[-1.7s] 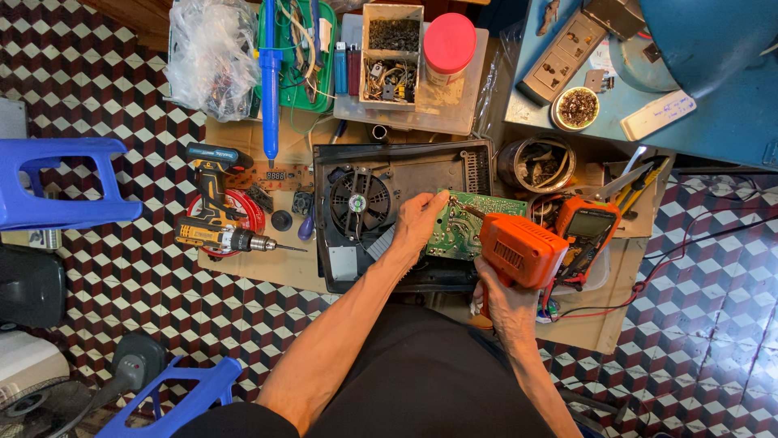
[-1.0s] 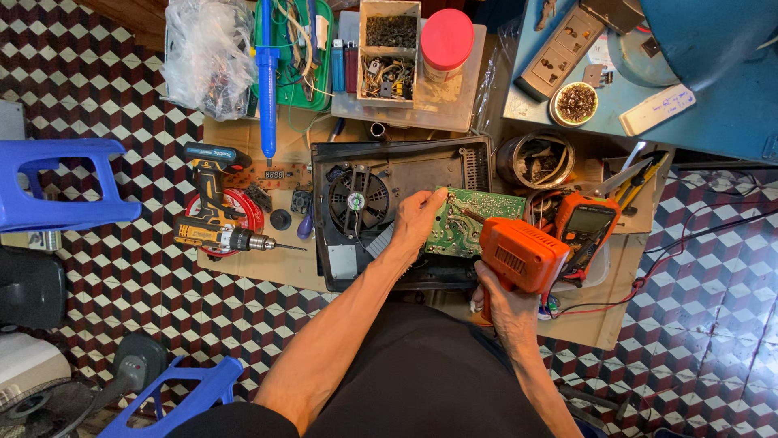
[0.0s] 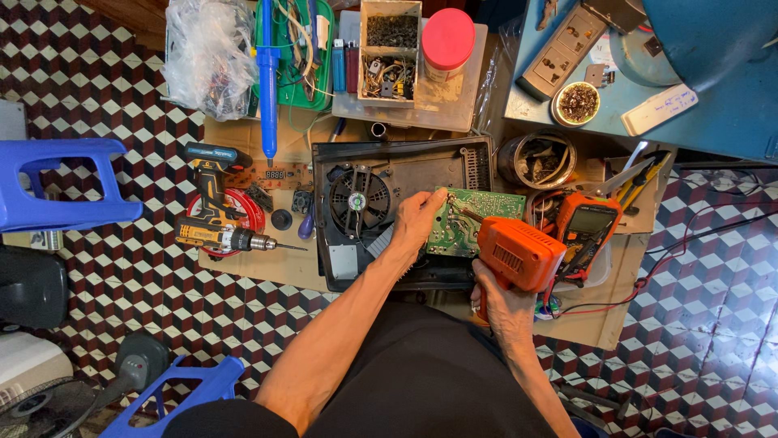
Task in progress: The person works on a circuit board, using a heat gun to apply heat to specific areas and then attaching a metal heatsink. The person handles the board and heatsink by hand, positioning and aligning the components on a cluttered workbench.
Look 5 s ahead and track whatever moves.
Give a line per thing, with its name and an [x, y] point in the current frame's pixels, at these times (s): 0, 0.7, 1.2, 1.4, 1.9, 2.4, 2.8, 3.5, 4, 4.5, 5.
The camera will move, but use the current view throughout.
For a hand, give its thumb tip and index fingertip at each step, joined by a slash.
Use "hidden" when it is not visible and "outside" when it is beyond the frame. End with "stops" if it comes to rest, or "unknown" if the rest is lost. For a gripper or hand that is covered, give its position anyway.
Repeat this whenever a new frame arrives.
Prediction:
green and brown circuit board: [475, 223] [478, 223] [498, 225] [507, 225] [531, 227] [548, 222] [583, 186] [602, 175] [602, 179] [603, 172] [596, 175]
orange soldering heat gun: [519, 253] [523, 255] [563, 286] [582, 326] [596, 387] [609, 323] [626, 265] [633, 250] [632, 248] [633, 248] [667, 247]
right hand: [476, 267]/[483, 262] [481, 268]/[487, 266] [526, 299]/[539, 280] [552, 326]/[582, 308] [546, 373]/[564, 361] [531, 326]/[536, 299] [548, 276]/[556, 250] [557, 272]/[559, 238] [562, 259]/[557, 235] [562, 255]/[560, 247] [590, 248]/[594, 243]

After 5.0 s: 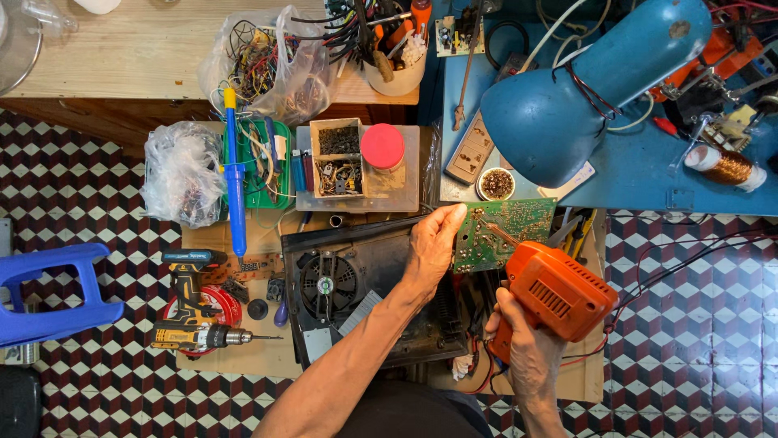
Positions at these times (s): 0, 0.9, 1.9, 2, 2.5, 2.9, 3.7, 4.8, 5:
green and brown circuit board: [503, 235] [509, 242] [512, 246] [512, 246] [509, 248] [506, 252] [432, 258] [517, 381] [507, 387]
orange soldering heat gun: [559, 290] [553, 290] [556, 294] [554, 294] [551, 291] [550, 294] [601, 379] [603, 362] [603, 362]
left hand: [461, 211]/[472, 214] [454, 213]/[469, 219] [455, 214]/[471, 220] [455, 214]/[471, 220] [455, 214]/[470, 225] [455, 217]/[467, 230] [381, 233]/[395, 231] [490, 381]/[506, 369] [464, 403]/[489, 390]
right hand: [503, 297]/[508, 291] [498, 297]/[504, 294] [498, 308]/[500, 297] [497, 307]/[498, 297] [497, 300]/[505, 293] [496, 305]/[504, 299] [590, 398]/[623, 404] [567, 356]/[513, 353] [531, 361]/[508, 342]

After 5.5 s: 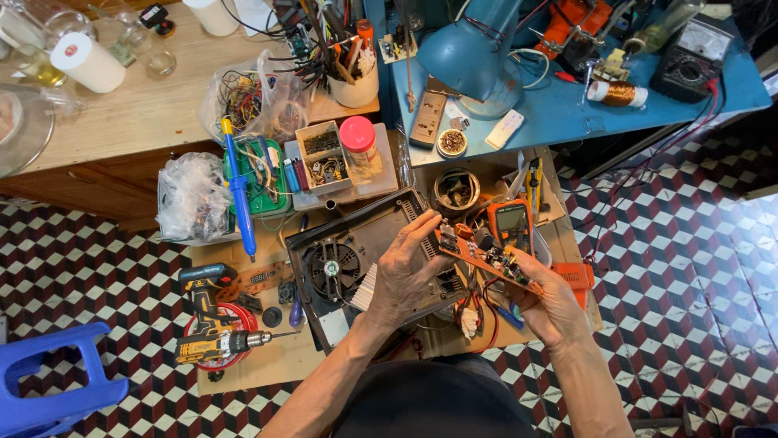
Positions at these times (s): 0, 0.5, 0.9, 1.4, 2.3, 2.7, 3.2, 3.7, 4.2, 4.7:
green and brown circuit board: [489, 260] [484, 238] [478, 247] [482, 247] [474, 255] [475, 256] [475, 256] [483, 250] [458, 228] [449, 231]
left hand: [450, 261]/[437, 219] [436, 244]/[430, 224] [434, 244]/[428, 230] [436, 246]/[431, 231] [435, 253]/[429, 237] [435, 255]/[429, 238] [437, 256]/[427, 234] [447, 248]/[437, 228] [455, 241]/[453, 227] [444, 241]/[441, 222]
right hand: [524, 258]/[508, 247] [517, 258]/[536, 226] [502, 274]/[523, 242] [501, 279]/[519, 249] [497, 285]/[515, 261] [496, 287]/[515, 260] [498, 286]/[519, 260] [506, 284]/[524, 255] [497, 272]/[511, 243] [461, 249]/[466, 216]

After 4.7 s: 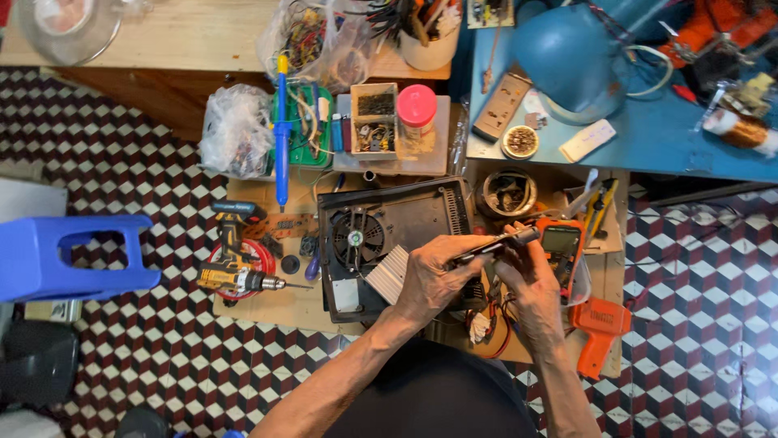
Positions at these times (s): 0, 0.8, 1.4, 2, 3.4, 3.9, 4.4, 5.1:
green and brown circuit board: [492, 247] [488, 306] [491, 327] [501, 337] [482, 363] [481, 319] [484, 309] [476, 288]
finned aluminum heatsink: [391, 275] [386, 270] [444, 253] [459, 269] [462, 331] [457, 275] [466, 255] [453, 243]
left hand: [485, 259]/[487, 237] [400, 299]/[379, 252] [409, 228]/[459, 240] [436, 263]/[465, 247] [414, 340]/[464, 272] [419, 245]/[446, 257] [453, 233]/[459, 236] [441, 239]/[448, 232]
right hand: [499, 268]/[514, 232] [507, 307]/[511, 292] [508, 325]/[515, 309] [524, 334]/[523, 318] [496, 337]/[499, 326] [494, 297]/[498, 293] [511, 284]/[508, 281] [489, 282]/[499, 278]

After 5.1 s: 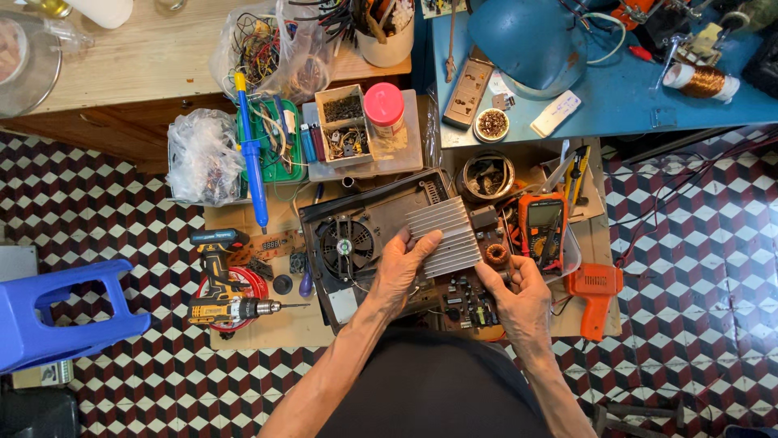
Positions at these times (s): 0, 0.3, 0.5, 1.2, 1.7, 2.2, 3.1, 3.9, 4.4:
green and brown circuit board: [472, 277] [469, 272] [465, 265] [465, 268] [457, 268] [454, 276] [452, 277] [447, 274] [443, 270]
finned aluminum heatsink: [442, 237] [419, 233] [408, 228] [435, 225] [431, 227] [434, 231] [426, 236] [400, 233] [393, 229]
left hand: [430, 234]/[436, 226] [400, 227]/[419, 227] [389, 224]/[407, 220] [419, 219]/[431, 218] [418, 220]/[426, 218] [425, 228]/[426, 222] [423, 240]/[422, 227] [381, 232]/[400, 227] [374, 231]/[399, 222]
right hand: [484, 269]/[493, 263] [485, 268]/[493, 259] [486, 263]/[493, 255] [485, 259]/[486, 250] [480, 258]/[478, 252] [479, 258]/[474, 260] [462, 259]/[475, 269] [467, 258]/[471, 265] [467, 258]/[467, 260]

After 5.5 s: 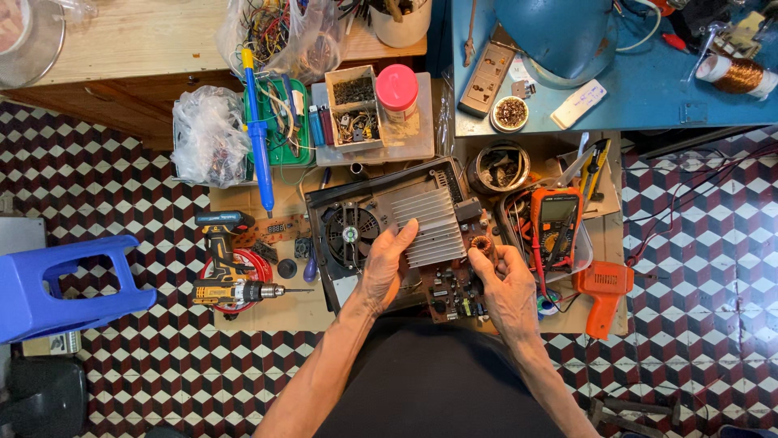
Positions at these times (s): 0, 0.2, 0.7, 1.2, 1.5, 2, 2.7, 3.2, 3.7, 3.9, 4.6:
green and brown circuit board: [455, 268] [456, 268] [458, 268] [458, 268] [463, 268] [467, 266] [457, 228] [462, 271] [477, 248] [476, 238] [458, 233]
finned aluminum heatsink: [428, 226] [428, 226] [432, 226] [437, 221] [445, 217] [444, 214] [450, 182] [486, 200] [502, 183] [499, 178] [474, 181]
left hand: [409, 224]/[424, 217] [413, 221]/[426, 212] [420, 224]/[428, 215] [427, 215]/[433, 213] [432, 211]/[435, 210] [427, 223]/[406, 204] [445, 236]/[444, 215] [437, 235]/[452, 238] [475, 218]/[473, 213] [475, 210]/[475, 215] [459, 206]/[461, 213]
right hand: [476, 253]/[480, 259] [476, 253]/[480, 259] [478, 257]/[476, 257] [474, 254]/[468, 253] [478, 249]/[467, 249] [470, 249]/[469, 253] [437, 272]/[454, 237] [536, 213]/[534, 204] [520, 183]/[512, 174] [517, 176]/[510, 167] [491, 177]/[477, 179]

